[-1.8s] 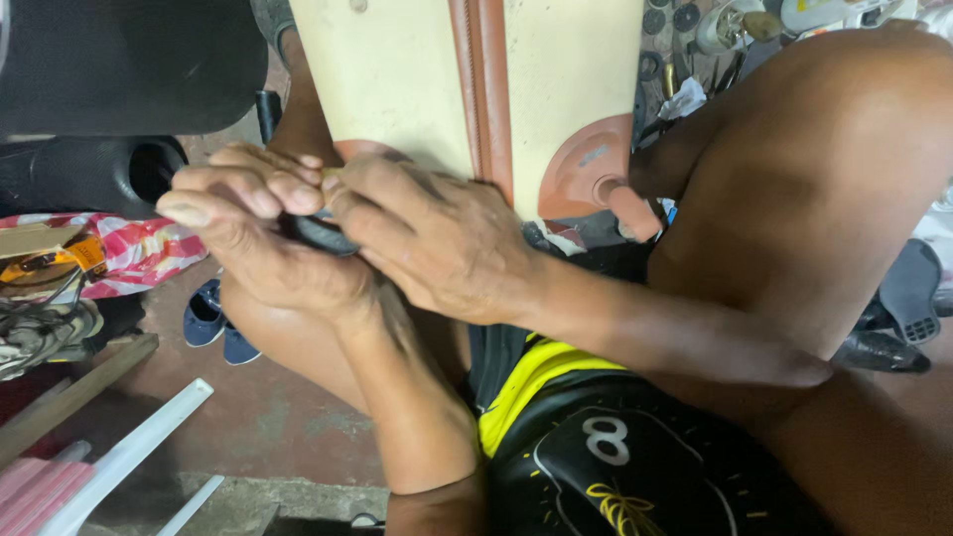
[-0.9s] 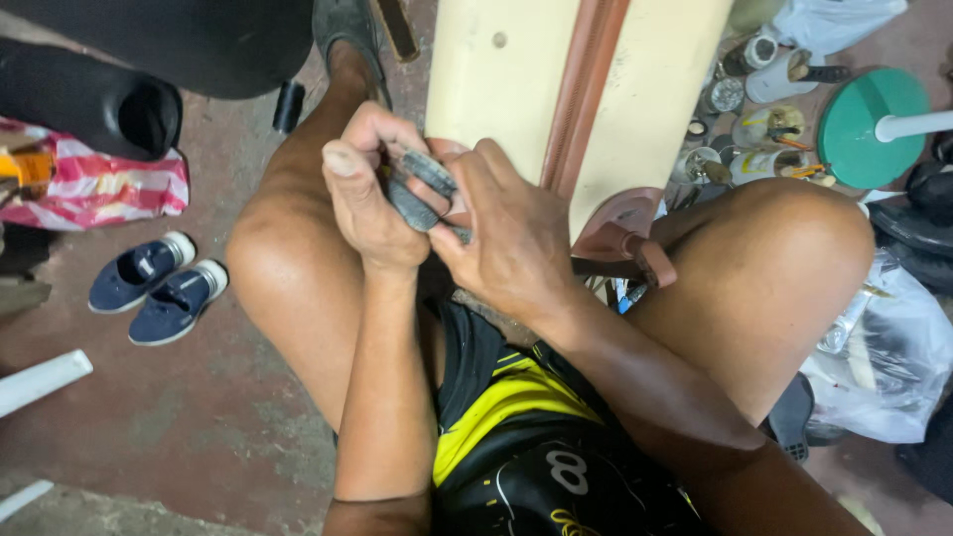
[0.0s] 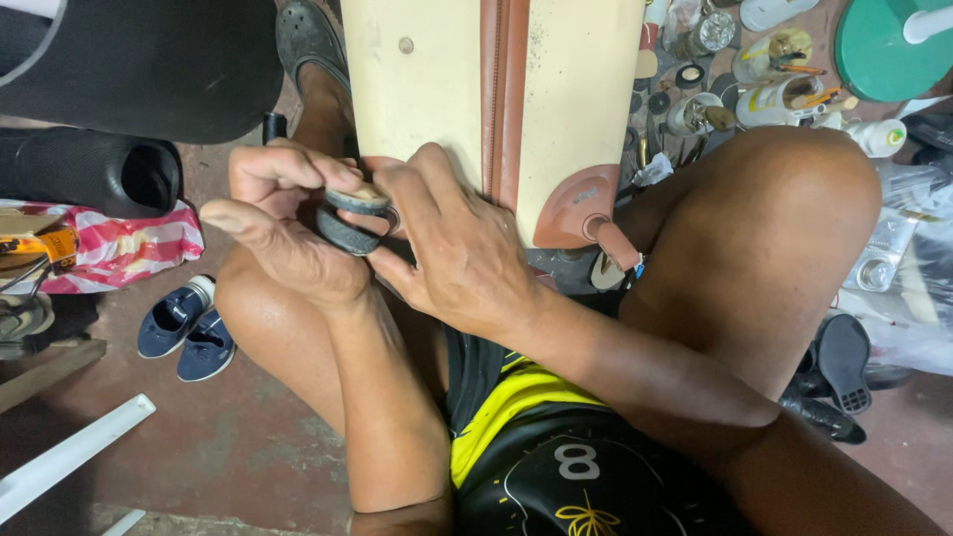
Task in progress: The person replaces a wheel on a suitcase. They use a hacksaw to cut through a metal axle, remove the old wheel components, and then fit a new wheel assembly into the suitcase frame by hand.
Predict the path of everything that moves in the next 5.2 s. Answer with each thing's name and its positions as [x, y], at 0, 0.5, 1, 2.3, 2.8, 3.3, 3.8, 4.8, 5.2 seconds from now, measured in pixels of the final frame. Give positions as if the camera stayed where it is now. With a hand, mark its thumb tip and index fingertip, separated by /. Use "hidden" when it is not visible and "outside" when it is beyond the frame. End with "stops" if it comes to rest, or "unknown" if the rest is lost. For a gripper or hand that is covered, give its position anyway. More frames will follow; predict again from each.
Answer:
blue hacksaw: hidden hidden hidden hidden hidden [662, 282] [667, 280] [841, 261] [576, 215]
worn dark grey suitcase wheel: [356, 199] [363, 204] [357, 208] [368, 211] [383, 199] [358, 191] [333, 182] [331, 148] [332, 157]
worn dark grey suitcase wheel: [347, 232] [356, 240] [358, 233] [354, 251] [369, 232] [351, 224] [333, 217] [320, 184] [322, 192]
left hand: [210, 229]/[306, 185] [217, 233]/[338, 178] [224, 188]/[294, 186] [211, 272]/[300, 199] [316, 209]/[342, 200] [408, 198]/[425, 202] [274, 184]/[328, 187] [255, 173]/[304, 174] [267, 185]/[299, 180]
right hand: [374, 259]/[379, 172] [385, 260]/[386, 186] [380, 260]/[365, 180] [410, 241]/[407, 213] [879, 293]/[908, 232] [674, 313]/[686, 309] [670, 336]/[669, 319] [768, 323]/[766, 322] [653, 374]/[641, 389]

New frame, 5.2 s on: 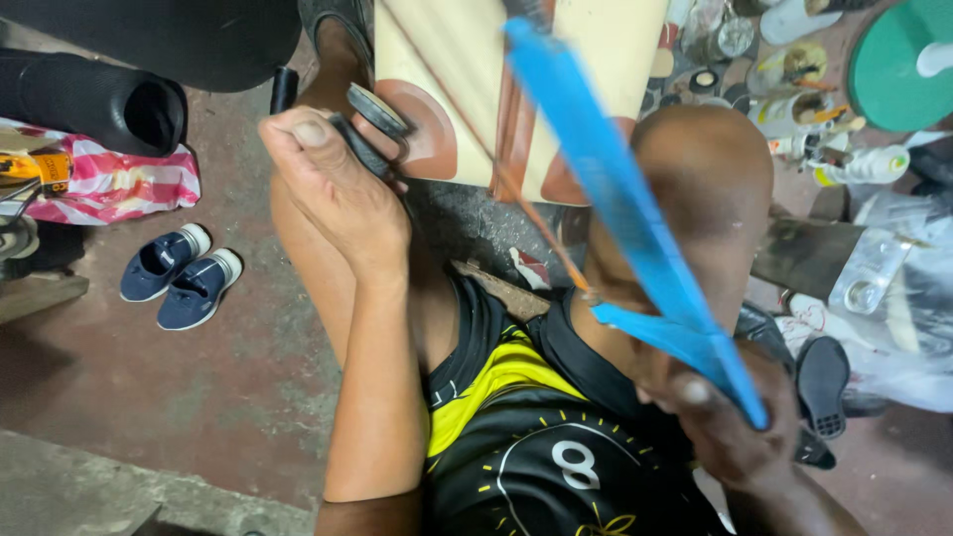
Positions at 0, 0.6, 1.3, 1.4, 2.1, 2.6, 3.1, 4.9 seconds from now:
blue hacksaw: [622, 205] [468, 201] [380, 141] [407, 126] [486, 189] [507, 166] [443, 128] [816, 197]
worn dark grey suitcase wheel: [378, 112] [371, 104] [394, 105] [397, 106] [418, 107] [444, 135] [431, 119] [405, 163]
worn dark grey suitcase wheel: [362, 147] [364, 140] hidden hidden hidden hidden hidden [386, 174]
left hand: [310, 128]/[337, 133] [312, 115]/[340, 128] [357, 115]/[373, 119] [355, 120]/[373, 124] [366, 103]/[366, 103] [381, 104]/[368, 97] [391, 105]/[358, 71] [342, 143]/[347, 133]
right hand: [690, 377]/[670, 394] [565, 330]/[587, 342] [484, 262]/[478, 252] [502, 269]/[499, 257] [548, 340]/[555, 350] [568, 305]/[564, 328] [520, 276]/[517, 268] [794, 382]/[766, 371]

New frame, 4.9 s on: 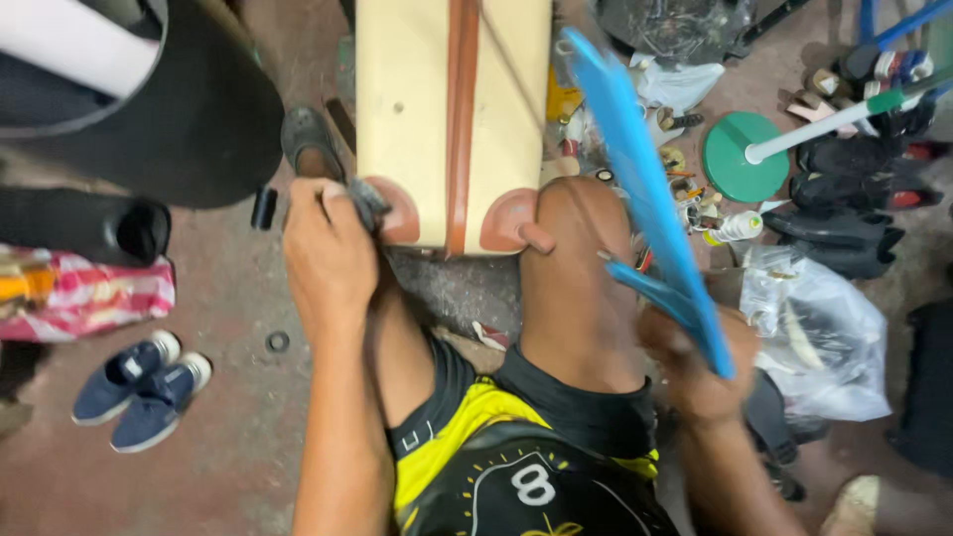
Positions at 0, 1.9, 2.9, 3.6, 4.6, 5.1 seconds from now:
blue hacksaw: [637, 186] [649, 358] hidden hidden hidden hidden
worn dark grey suitcase wheel: [372, 198] hidden [302, 208] [303, 184] [326, 192] [368, 215]
worn dark grey suitcase wheel: [359, 207] hidden [301, 237] [297, 213] [313, 218] [362, 231]
right hand: [667, 309]/[653, 314] [659, 422]/[663, 421] [329, 268]/[308, 177] [324, 240]/[326, 173] [336, 241]/[343, 180] [382, 256]/[367, 192]

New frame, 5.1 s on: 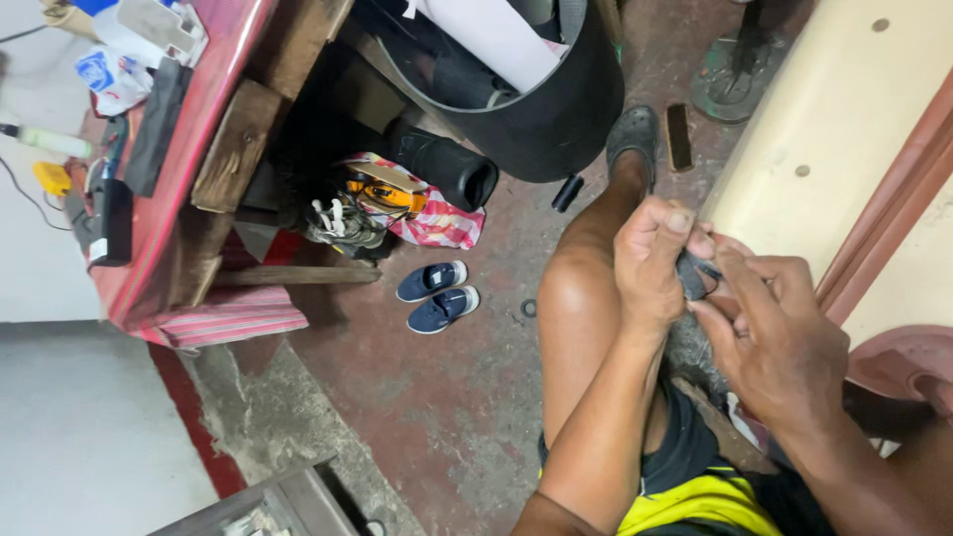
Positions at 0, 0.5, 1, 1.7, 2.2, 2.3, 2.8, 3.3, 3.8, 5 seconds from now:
worn dark grey suitcase wheel: [706, 265] [733, 257] [688, 246] [688, 241] [683, 236] [687, 242] [684, 237] [688, 237] [696, 242] [707, 248]
worn dark grey suitcase wheel: [689, 278] [710, 277] [668, 265] [672, 259] [672, 255] [670, 259] stops
left hand: [682, 209]/[689, 235] [678, 219]/[721, 226] [640, 195]/[672, 218] [619, 191]/[662, 211] [618, 192]/[653, 213] [615, 190]/[660, 210] [632, 192]/[656, 214] [627, 195]/[662, 211] [620, 191]/[671, 213] [635, 194]/[663, 207]
right hand: [698, 314]/[724, 245] [708, 310]/[742, 245] [675, 297]/[715, 230] [680, 290]/[721, 220] [679, 286]/[724, 214] [679, 288]/[730, 224] [680, 285]/[724, 216] [683, 287]/[732, 219] [677, 292]/[729, 237] [724, 269]/[735, 236]

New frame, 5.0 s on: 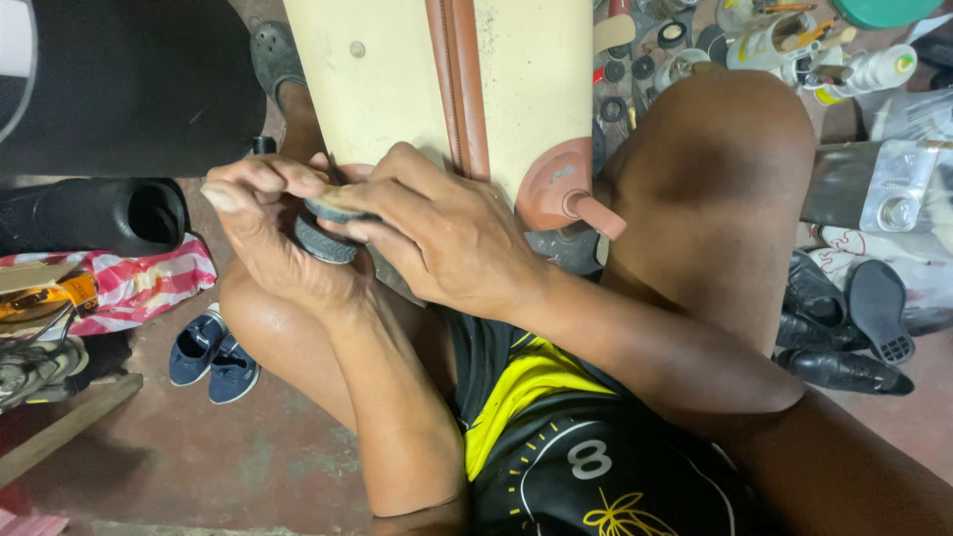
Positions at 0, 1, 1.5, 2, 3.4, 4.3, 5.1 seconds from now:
worn dark grey suitcase wheel: [337, 208] [322, 209] [340, 174] [363, 180] [417, 128] stops
worn dark grey suitcase wheel: [325, 241] [323, 236] [336, 224] [322, 245] [335, 206] [307, 211] [236, 246]
left hand: [206, 202]/[267, 188] [204, 189]/[263, 185] [239, 198]/[295, 179] [344, 244]/[311, 221] [345, 214]/[328, 187] [308, 204]/[326, 194] [151, 269]/[237, 233]
right hand: [356, 226]/[332, 190] [343, 236]/[319, 205] [387, 211]/[362, 145] [373, 208]/[388, 177] [375, 244]/[341, 194] [353, 245]/[330, 199] [356, 244]/[364, 204]

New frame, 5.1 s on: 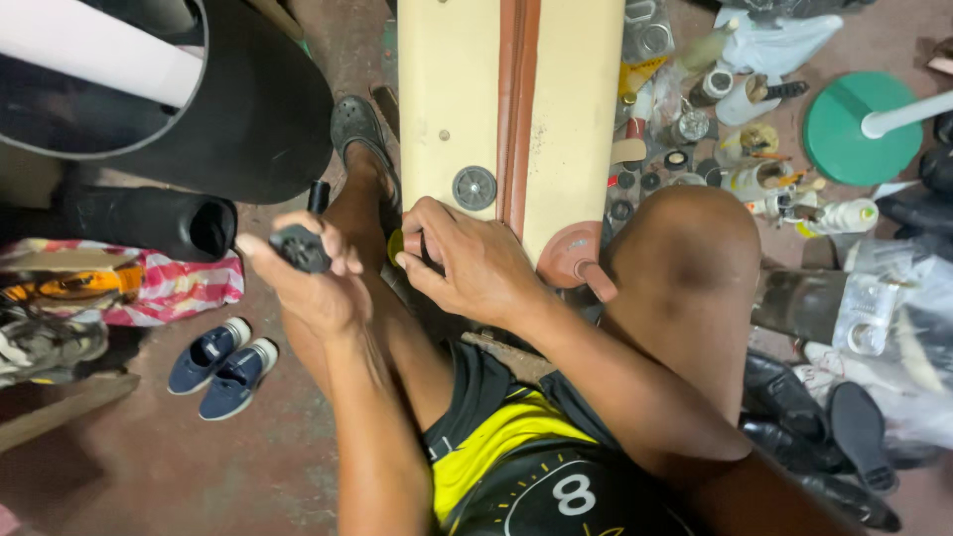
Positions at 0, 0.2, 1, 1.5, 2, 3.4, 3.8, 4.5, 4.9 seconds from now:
worn dark grey suitcase wheel: [474, 188] [474, 188] [474, 188] [474, 188] [474, 188] [689, 90] [734, 190] [635, 209] [635, 209]
worn dark grey suitcase wheel: [301, 249] [302, 254] [386, 266] [418, 245] [505, 178] [727, 105] [771, 194] [665, 221] [655, 217]
left hand: [232, 253]/[304, 239] [246, 255]/[317, 243] [339, 282]/[359, 222] [378, 251]/[391, 221] [400, 247]/[389, 218] [422, 247]/[393, 208] [410, 267]/[397, 247] [395, 277]/[387, 264] [381, 299]/[371, 289]
right hand: [402, 258]/[416, 227] [398, 254]/[409, 220] [395, 299]/[385, 234] [408, 283]/[397, 203] [481, 211]/[482, 139] [663, 126]/[667, 73] [745, 205]/[758, 177] [649, 225]/[658, 223] [639, 228]/[668, 202]

